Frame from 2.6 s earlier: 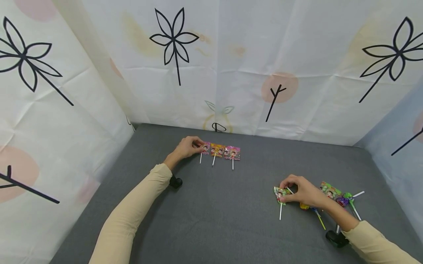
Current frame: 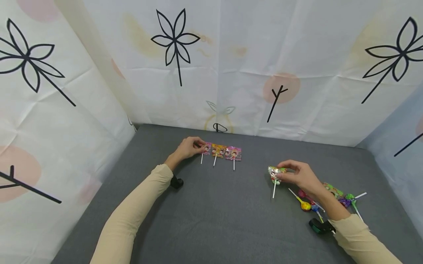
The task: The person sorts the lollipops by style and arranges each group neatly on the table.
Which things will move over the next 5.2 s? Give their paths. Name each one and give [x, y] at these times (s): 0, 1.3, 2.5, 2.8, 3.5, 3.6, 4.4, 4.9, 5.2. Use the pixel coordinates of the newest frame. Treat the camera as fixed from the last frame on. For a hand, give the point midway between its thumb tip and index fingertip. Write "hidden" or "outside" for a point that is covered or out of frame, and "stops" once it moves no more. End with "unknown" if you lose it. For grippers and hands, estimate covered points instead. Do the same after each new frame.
flat lollipop in green wrapper: [276, 176] [266, 161] [250, 155] stops
right hand: [278, 173] [268, 159] [252, 151] [251, 151] [250, 152] [249, 152] [249, 154] [249, 153] [253, 152]

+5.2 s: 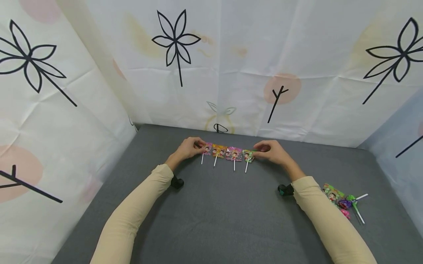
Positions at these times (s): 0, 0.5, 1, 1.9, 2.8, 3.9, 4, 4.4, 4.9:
right hand: [254, 152] [264, 153] [280, 161] [311, 177] [327, 187] [328, 191] stops

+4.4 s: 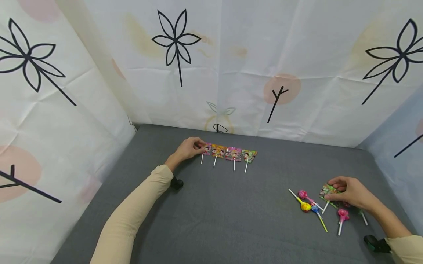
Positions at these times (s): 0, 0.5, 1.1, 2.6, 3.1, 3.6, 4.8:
flat lollipop in green wrapper: [330, 193] [330, 192] [330, 190] [302, 169] [291, 162] [279, 160] [265, 160]
right hand: [328, 192] [327, 192] [325, 184] [301, 163] [291, 159] [279, 157] [264, 156]

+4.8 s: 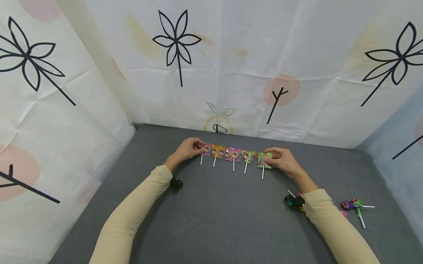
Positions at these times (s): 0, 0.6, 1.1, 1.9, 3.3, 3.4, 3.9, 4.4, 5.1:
right hand: [264, 157] [264, 158] [264, 158] [270, 155] [303, 185] [304, 186] [306, 192] stops

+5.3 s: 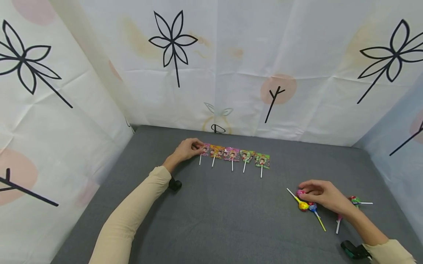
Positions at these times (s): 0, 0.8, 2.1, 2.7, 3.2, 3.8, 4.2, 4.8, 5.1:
round pink lollipop: [300, 192] [295, 180] [247, 172] [217, 175] [200, 178] [194, 182] stops
right hand: [301, 192] [294, 181] [246, 172] [216, 175] [198, 178] [192, 181] [191, 183] [191, 184] [193, 182]

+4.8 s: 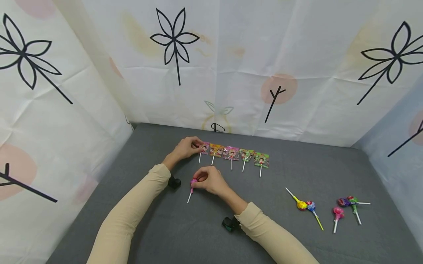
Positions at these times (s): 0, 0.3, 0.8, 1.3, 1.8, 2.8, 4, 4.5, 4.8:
round blue lollipop with yellow stick: [311, 206] [311, 206] [311, 206] [311, 206] [311, 206] [311, 206] [312, 205] [308, 194] [295, 189]
left hand: [202, 147] [202, 147] [202, 145] [194, 150] [187, 169] [193, 180] [194, 186] stops
right hand: [191, 183] [193, 180] [203, 179] [228, 178] [265, 182] [312, 196] [309, 205] [307, 194] [294, 188]

